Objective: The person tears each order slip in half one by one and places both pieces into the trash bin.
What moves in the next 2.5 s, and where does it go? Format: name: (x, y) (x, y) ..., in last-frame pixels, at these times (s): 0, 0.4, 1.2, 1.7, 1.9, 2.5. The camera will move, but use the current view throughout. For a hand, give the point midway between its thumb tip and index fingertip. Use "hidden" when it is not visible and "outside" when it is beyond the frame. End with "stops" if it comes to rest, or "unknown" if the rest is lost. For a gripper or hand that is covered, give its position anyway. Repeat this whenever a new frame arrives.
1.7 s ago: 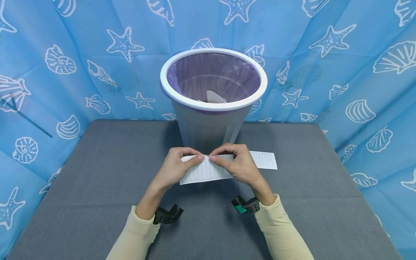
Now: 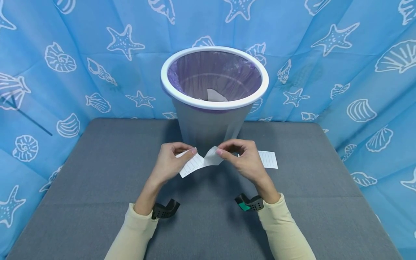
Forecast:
white lined order slip: (200, 162) (197, 160) (185, 162) (167, 145) (153, 124) (169, 48)
left hand: (200, 151) (197, 150) (189, 146) (173, 126) (161, 104) (170, 26)
right hand: (221, 152) (224, 151) (230, 149) (258, 129) (276, 112) (273, 33)

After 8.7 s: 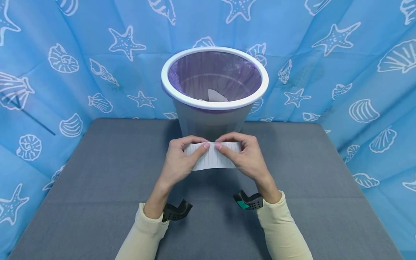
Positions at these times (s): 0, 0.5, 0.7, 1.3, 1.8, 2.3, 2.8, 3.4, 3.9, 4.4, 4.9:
white lined order slip: (213, 156) (212, 160) (212, 160) (208, 157) (206, 157) (199, 154) (190, 151) (180, 148) (163, 136) (155, 61) (190, 48)
left hand: (213, 145) (213, 148) (212, 148) (208, 145) (207, 143) (202, 141) (192, 137) (181, 133) (161, 119) (149, 42) (186, 33)
right hand: (220, 146) (220, 148) (220, 149) (219, 146) (220, 145) (225, 142) (231, 139) (239, 137) (268, 120) (296, 51) (264, 31)

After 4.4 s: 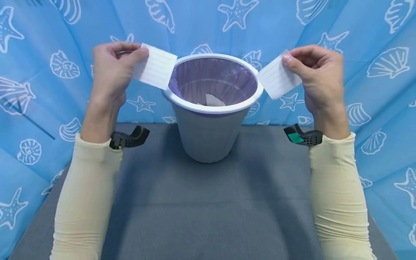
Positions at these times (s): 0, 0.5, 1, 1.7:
white lined order slip: (157, 68) (188, 55) (197, 69) hidden
left hand: (150, 50) (185, 41) (198, 53) (185, 57)
right hand: (288, 58) (259, 39) (244, 51) (256, 60)

